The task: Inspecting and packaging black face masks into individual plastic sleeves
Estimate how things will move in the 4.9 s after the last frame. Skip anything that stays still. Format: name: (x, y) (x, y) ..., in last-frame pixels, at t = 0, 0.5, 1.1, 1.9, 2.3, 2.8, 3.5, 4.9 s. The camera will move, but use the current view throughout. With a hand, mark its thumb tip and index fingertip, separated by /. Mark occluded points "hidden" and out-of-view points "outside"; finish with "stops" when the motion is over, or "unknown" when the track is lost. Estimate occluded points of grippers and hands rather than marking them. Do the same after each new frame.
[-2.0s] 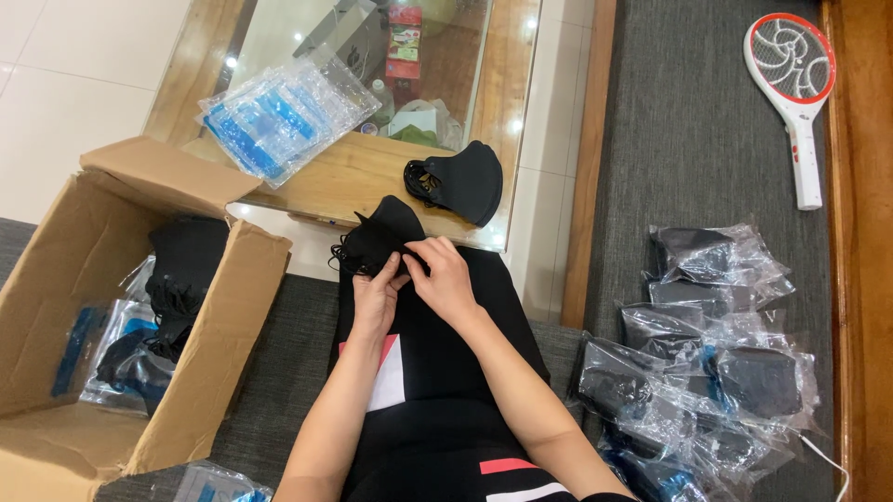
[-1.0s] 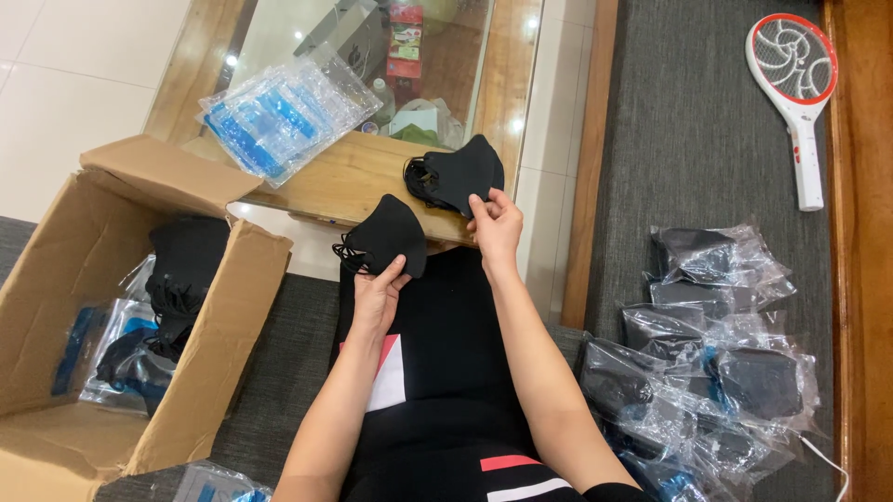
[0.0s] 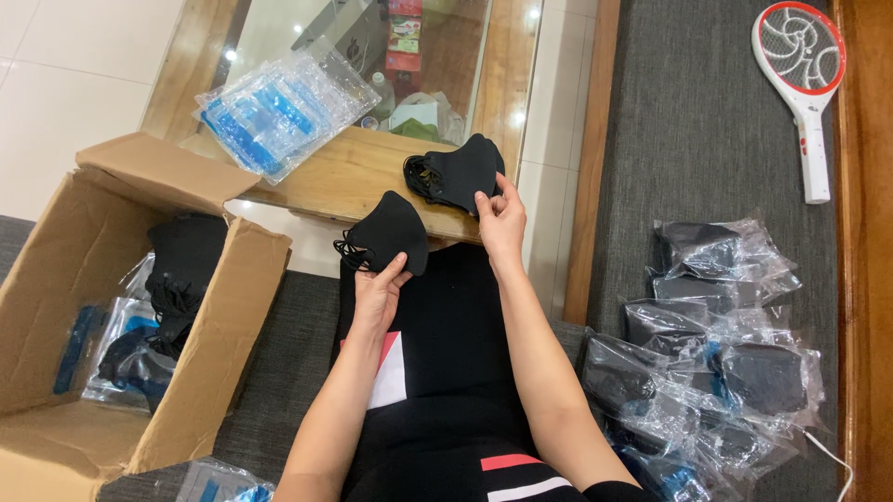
small bunch of black face masks: (388, 236) (389, 235) (391, 236) (398, 245) (399, 248) (399, 252) (389, 242) (385, 236)
black face mask: hidden hidden hidden hidden hidden hidden (395, 234) (464, 170)
left hand: (405, 253)/(390, 237) (406, 254)/(390, 237) (408, 256)/(392, 239) (418, 262)/(408, 249) (420, 263)/(411, 250) (423, 265)/(412, 252) (411, 258)/(403, 248) (403, 253)/(388, 244)
right hand: (482, 195)/(495, 178) (486, 194)/(500, 176) (439, 223)/(447, 204) (419, 238)/(422, 193) (423, 232)/(413, 202) (424, 223)/(420, 221) (409, 244)/(417, 205) (479, 193)/(493, 180)

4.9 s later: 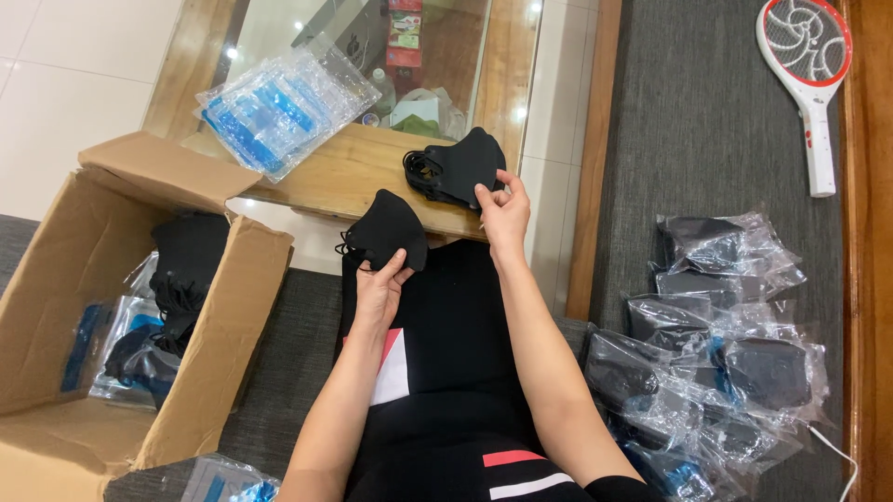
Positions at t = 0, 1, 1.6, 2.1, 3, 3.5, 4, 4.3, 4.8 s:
small bunch of black face masks: (386, 233) (395, 235) (410, 236) (404, 243) (385, 207) (378, 237) (370, 234) (374, 227) (371, 221)
black face mask: hidden hidden hidden hidden (391, 202) (428, 177) (464, 159) stops
left hand: (404, 250)/(390, 241) (410, 250)/(400, 245) (419, 265)/(415, 264) (419, 272)/(420, 262) (411, 241)/(403, 235) (390, 257)/(380, 251) (385, 251)/(354, 263) (392, 244)/(361, 254) (386, 244)/(380, 229)
right hand: (480, 189)/(494, 176) (461, 200)/(474, 185) (432, 219)/(438, 186) (432, 217)/(424, 191) (411, 229)/(403, 222) (457, 187)/(458, 178) (484, 184)/(492, 181) (474, 183)/(490, 167) (469, 185)/(476, 169)

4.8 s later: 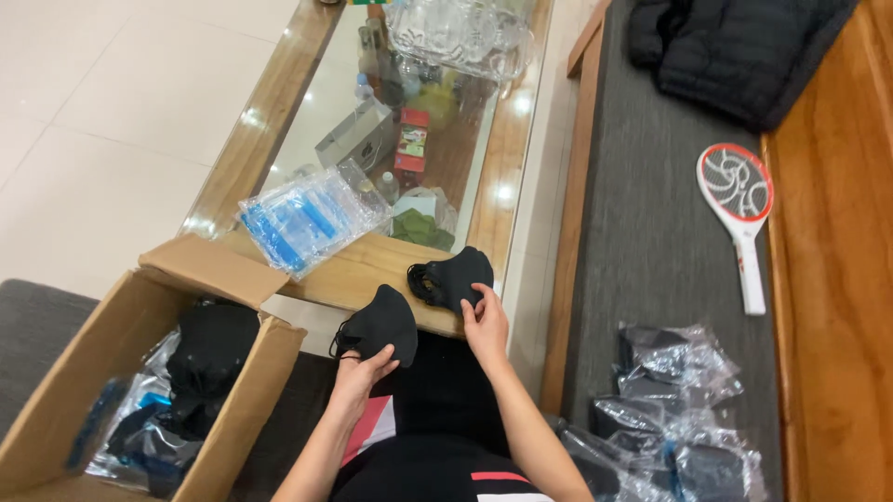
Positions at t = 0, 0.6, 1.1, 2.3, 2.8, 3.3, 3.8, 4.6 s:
small bunch of black face masks: (381, 326) (404, 331) (415, 343) (392, 324) (362, 326) (377, 325) (381, 324) (385, 329)
black face mask: hidden hidden hidden (386, 339) (463, 277) stops
left hand: (393, 348)/(387, 332) (408, 350)/(406, 346) (415, 360)/(412, 342) (414, 353)/(406, 345) (375, 347)/(365, 343) (391, 344)/(380, 344) (396, 343)/(383, 344) (403, 345)/(386, 341)
right hand: (465, 302)/(472, 287) (452, 314)/(449, 306) (434, 327)/(433, 311) (417, 344)/(408, 339) (475, 298)/(485, 292) (478, 301)/(489, 287) stops

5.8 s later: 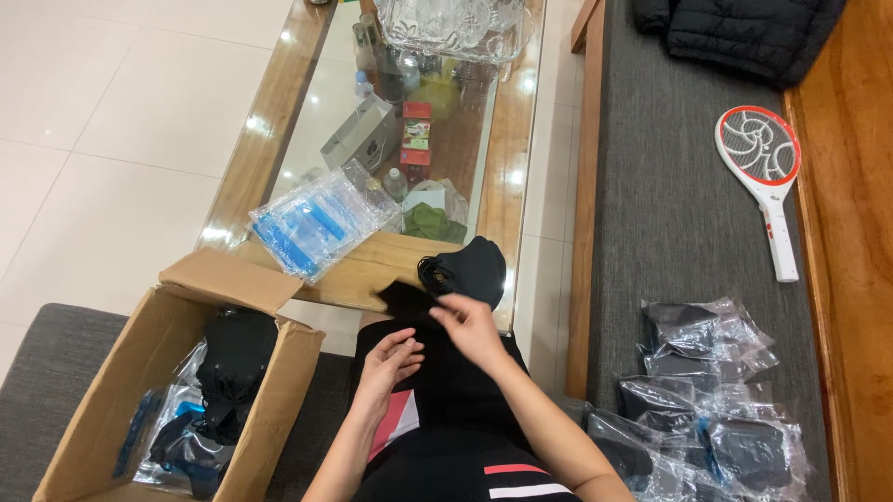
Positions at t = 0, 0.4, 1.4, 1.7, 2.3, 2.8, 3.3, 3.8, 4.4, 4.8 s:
stack of black face masks: (469, 271) (469, 271) (462, 276) (458, 280) (458, 282) (458, 287) stops
small bunch of black face masks: (410, 301) (469, 266) hidden hidden hidden hidden hidden hidden hidden hidden
left hand: (412, 342)/(414, 332) (412, 346)/(415, 338) (441, 300)/(433, 268) (449, 294)/(447, 247) (451, 298)/(458, 266) (441, 303)/(466, 265) (449, 307)/(461, 264) (450, 303)/(468, 265) (445, 304)/(467, 265) (450, 310)/(467, 266)
right hand: (432, 311)/(434, 302) (489, 277)/(496, 271) (473, 285)/(487, 270) (466, 292)/(472, 270) (470, 305)/(474, 262) (463, 306)/(469, 260) (469, 300)/(472, 265) (476, 299)/(479, 268) (468, 300)/(472, 270) (469, 303)/(471, 276)

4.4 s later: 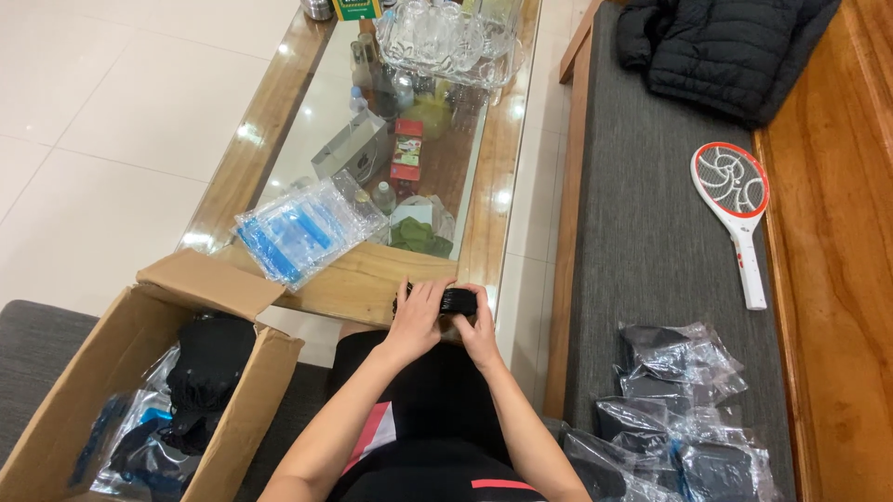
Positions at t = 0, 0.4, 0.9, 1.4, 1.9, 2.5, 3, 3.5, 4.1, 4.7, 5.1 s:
stack of black face masks: (449, 300) (449, 302) (451, 305) (449, 296) (431, 318) (435, 314) (442, 319) (472, 294) (458, 304) (456, 303) (448, 304)
clear plastic sleeve with blue strip: hidden hidden hidden hidden hidden (304, 229) (332, 251) (397, 282) (405, 261) (366, 309) (369, 308)
left hand: (430, 316)/(454, 278) (434, 323)/(453, 279) (430, 326)/(456, 281) (446, 307)/(395, 265) (425, 304)/(421, 283) (401, 282)/(379, 254) (387, 305)/(367, 275) (433, 313)/(420, 301) (424, 302)/(421, 300) (397, 305)/(379, 302) (399, 301)/(397, 300)
right hand: (453, 313)/(458, 284) (454, 316)/(457, 289) (455, 318)/(461, 292) (455, 310)/(467, 296) (431, 317)/(464, 305) (440, 319)/(452, 311) (447, 322)/(459, 316) (472, 299)/(484, 286) (458, 309)/(464, 296) (461, 307)/(469, 293) (449, 310)/(457, 293)

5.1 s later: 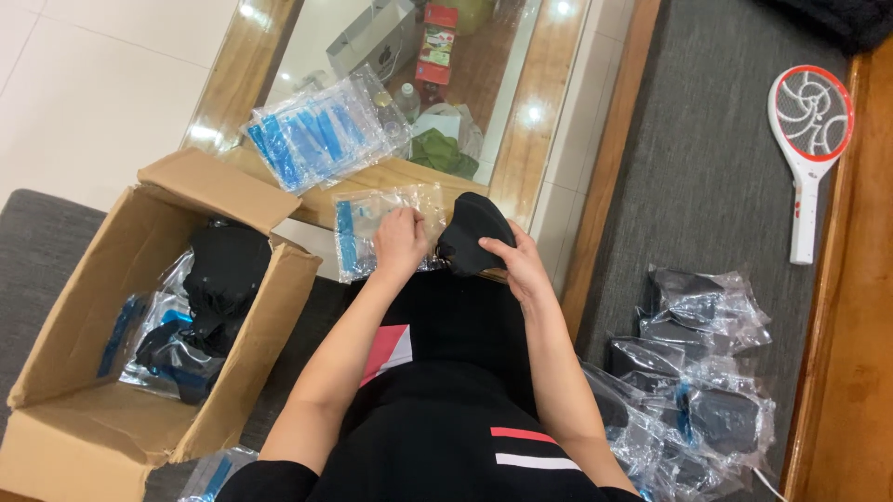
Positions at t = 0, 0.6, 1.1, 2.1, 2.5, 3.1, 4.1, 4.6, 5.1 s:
stack of black face masks: (476, 233) (475, 234) (475, 239) (504, 225) (501, 242) (473, 242) (491, 209) (485, 210) (464, 254)
clear plastic sleeve with blue strip: (389, 230) (386, 232) (385, 237) (479, 203) (485, 217) (457, 219) (486, 203) (484, 207) (468, 259)
left hand: (422, 224)/(419, 223) (418, 231)/(413, 227) (409, 230)/(404, 230) (494, 268)/(498, 253) (459, 240)/(410, 202) (479, 254)/(464, 228) (489, 251)/(475, 229) (499, 268)/(488, 246) (459, 261)/(448, 219)
right hand: (476, 240)/(486, 222) (476, 240)/(485, 219) (476, 247)/(486, 227) (495, 233)/(505, 214) (506, 246)/(514, 227) (488, 252)/(501, 229) (517, 229)/(531, 221) (514, 225)/(523, 222) (485, 249)/(498, 231)

